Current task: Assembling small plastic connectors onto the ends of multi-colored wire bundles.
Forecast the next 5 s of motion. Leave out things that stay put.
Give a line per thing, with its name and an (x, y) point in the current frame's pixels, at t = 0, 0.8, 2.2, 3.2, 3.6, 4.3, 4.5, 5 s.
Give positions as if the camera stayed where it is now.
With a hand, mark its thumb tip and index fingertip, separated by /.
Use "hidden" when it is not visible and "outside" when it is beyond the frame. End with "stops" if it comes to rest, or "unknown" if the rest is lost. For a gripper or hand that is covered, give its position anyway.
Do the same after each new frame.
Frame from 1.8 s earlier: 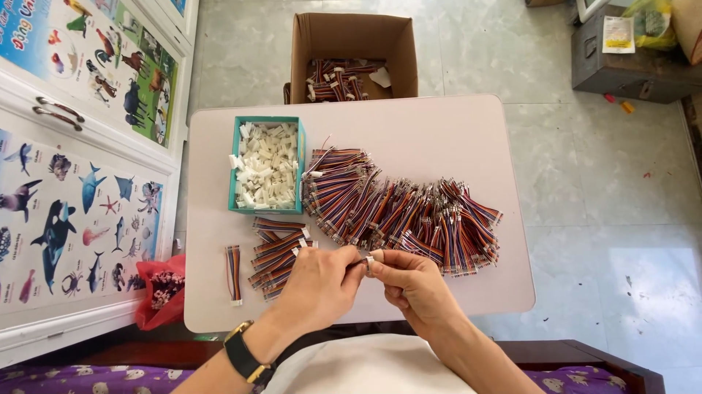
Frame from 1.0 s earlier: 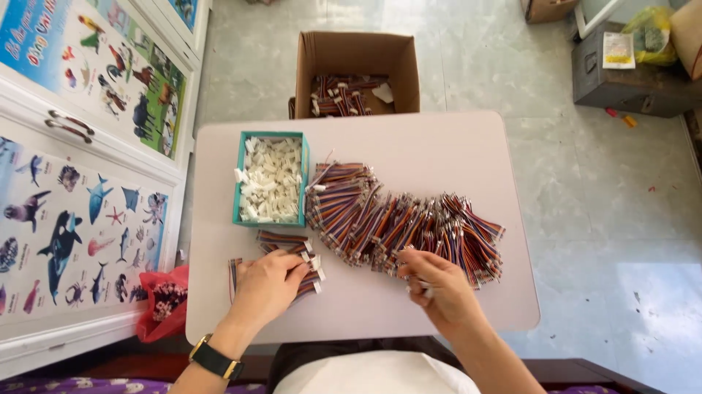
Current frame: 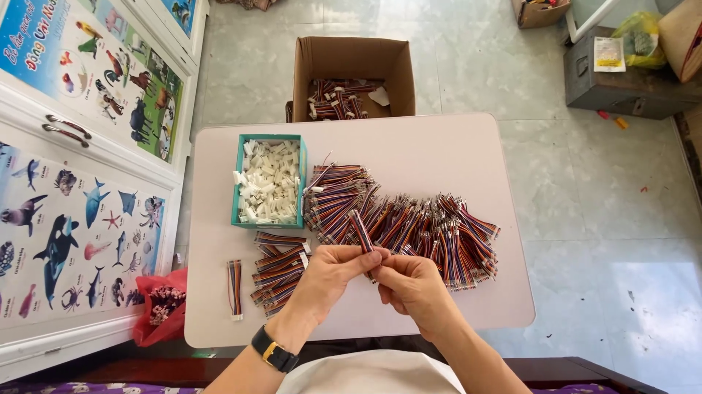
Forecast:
multi-colored wire bundle: (362, 239) (380, 289) (376, 293) (383, 282) (353, 300) (344, 300) (381, 285) (380, 285)
left hand: (377, 258)/(386, 253) (400, 268)/(404, 281) (399, 261)/(409, 270) (390, 284)/(394, 298) (388, 290)/(386, 305) (386, 291)/(386, 299) stops
right hand: (377, 269)/(373, 278) (405, 247)/(395, 256) (400, 246)/(394, 253) (402, 285)/(389, 276) (411, 282)/(394, 270) (404, 283)/(391, 275) stops

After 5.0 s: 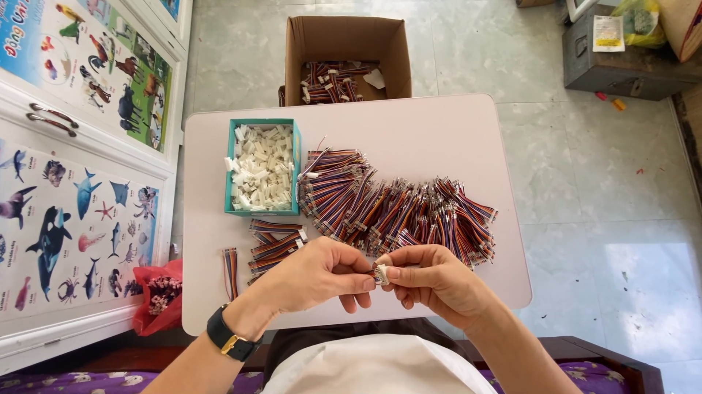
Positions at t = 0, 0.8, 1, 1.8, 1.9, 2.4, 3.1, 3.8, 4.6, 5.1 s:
multi-colored wire bundle: (369, 274) (369, 272) (370, 269) (368, 263) (368, 262) (344, 276) (351, 278) (353, 280) (360, 273) (367, 269)
small white plastic connector: (382, 274) (381, 271) (379, 266) (378, 262) (377, 261) (382, 257) (382, 262) stops
left hand: (374, 285)/(376, 291) (374, 284)/(373, 294) (373, 283)/(369, 298) (370, 272)/(367, 283) (367, 274)/(363, 290) (368, 254)/(371, 267) (367, 264)/(371, 276) (373, 263)/(363, 283) (370, 265)/(362, 281) (371, 268)/(367, 286)
right hand: (392, 274)/(381, 267) (391, 271)/(381, 266) (381, 273)/(377, 267) (382, 272)/(376, 263) (380, 272)/(374, 263) (390, 257)/(380, 250) (390, 263)/(382, 257) (387, 266)/(379, 262) (381, 264)/(375, 255) (384, 269)/(378, 260)

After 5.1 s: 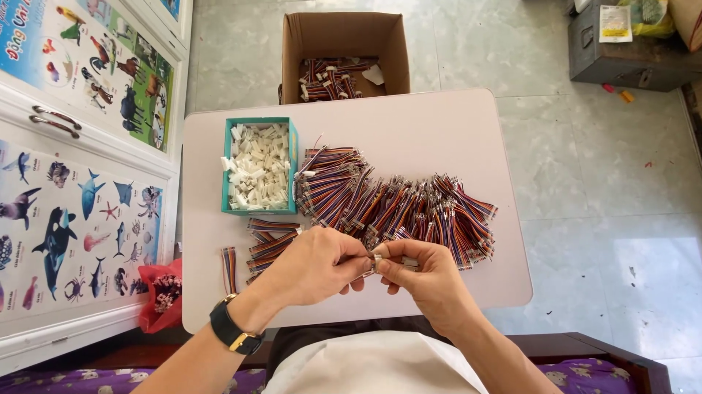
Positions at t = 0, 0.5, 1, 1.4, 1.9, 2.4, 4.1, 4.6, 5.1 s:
multi-colored wire bundle: (362, 268) (362, 262) (364, 251) (368, 248) (373, 248) (377, 248) (289, 260) stops
small white plastic connector: (376, 262) (374, 261) (386, 248) (385, 247) (386, 247) (387, 248) hidden hidden hidden
left hand: (365, 267)/(362, 285) (362, 266)/(358, 283) (367, 257)/(360, 258) (362, 249)/(356, 256) (370, 250)/(361, 261) (373, 254)/(375, 252) (335, 373)/(313, 375) unknown
right hand: (379, 268)/(374, 259) (377, 271)/(371, 262) (392, 249)/(384, 241) (394, 248)/(384, 238) (395, 245)/(387, 242) (394, 250)/(386, 242) (444, 267)/(468, 264) (436, 268)/(453, 275) (454, 262)/(439, 251)

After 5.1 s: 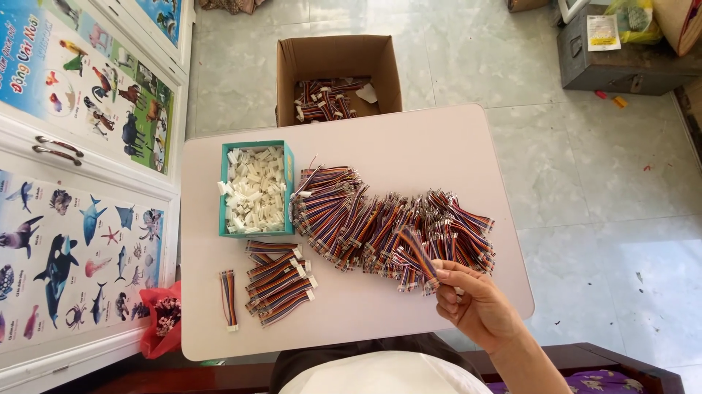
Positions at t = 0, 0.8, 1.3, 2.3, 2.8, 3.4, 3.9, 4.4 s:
multi-colored wire bundle: (417, 256) (377, 296) (360, 301) (348, 318) (345, 322) (341, 317) (374, 291) (339, 307)
small white plastic connector: hidden hidden hidden (376, 283) (390, 301) (389, 300) (384, 288) (381, 288)
left hand: outside (386, 268)/(404, 268) (380, 277)/(389, 283) (368, 307)/(380, 309) (374, 317)/(373, 327) (373, 314)/(372, 321) (376, 298)/(374, 311) (369, 297)/(373, 311)
right hand: (445, 275)/(430, 265) (415, 269)/(398, 262) (392, 260)/(386, 265) (391, 296)/(373, 287) (402, 299)/(389, 289) (398, 297)/(387, 289) (388, 290)/(384, 282) (385, 294)/(380, 282)

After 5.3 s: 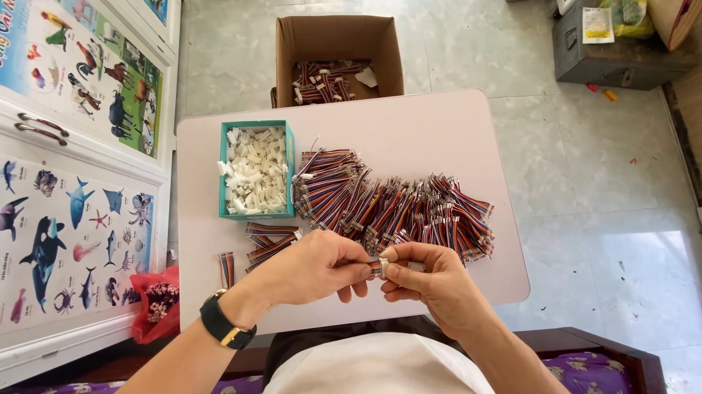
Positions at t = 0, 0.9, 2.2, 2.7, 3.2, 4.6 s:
multi-colored wire bundle: (369, 268) (376, 259) (283, 267) (283, 267) (283, 267) hidden
multi-colored wire bundle: hidden hidden (419, 241) (392, 251) (380, 278) (343, 301)
small white plastic connector: hidden hidden (426, 285) hidden hidden (392, 283)
left hand: (364, 275)/(367, 289) (366, 264)/(366, 264) (415, 261)/(431, 246) (390, 231)/(406, 227) (400, 252)/(410, 260) (379, 291)/(380, 305)
right hand: (389, 269)/(384, 261) (392, 262)/(388, 256) (433, 270)/(434, 278) (395, 289)/(381, 293) (414, 239)/(401, 243) (403, 280)/(390, 270)

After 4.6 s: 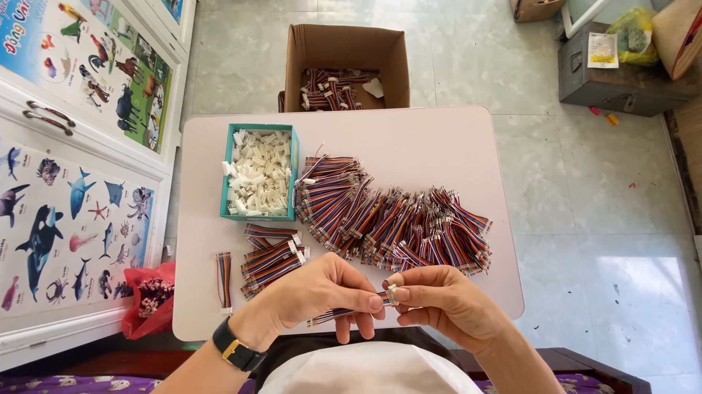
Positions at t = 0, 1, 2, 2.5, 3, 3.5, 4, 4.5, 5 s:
multi-colored wire bundle: (346, 310) (352, 303) (364, 281) (305, 258) (252, 222) (252, 222) hidden hidden hidden
small white plastic connector: (393, 294) (392, 289) (378, 280) (325, 260) hidden hidden hidden hidden hidden
handful of white plastic connectors: hidden hidden hidden hidden (263, 151) (249, 161) (274, 123) (370, 204) hidden
left hand: (380, 302)/(380, 315) (380, 300)/(382, 307) (365, 291)/(368, 302) (316, 266)/(316, 265) (259, 219)/(258, 205) (241, 199)/(240, 189) (270, 149)/(259, 126) (369, 186)/(376, 190) (364, 221)/(363, 227)
right hand: (404, 292)/(390, 281) (402, 288)/(391, 278) (380, 286)/(376, 275) (335, 224)/(327, 212) (255, 168)/(252, 145) (242, 167)/(251, 159) (265, 119)/(259, 135) (362, 171)/(355, 176) (401, 241)/(386, 239)

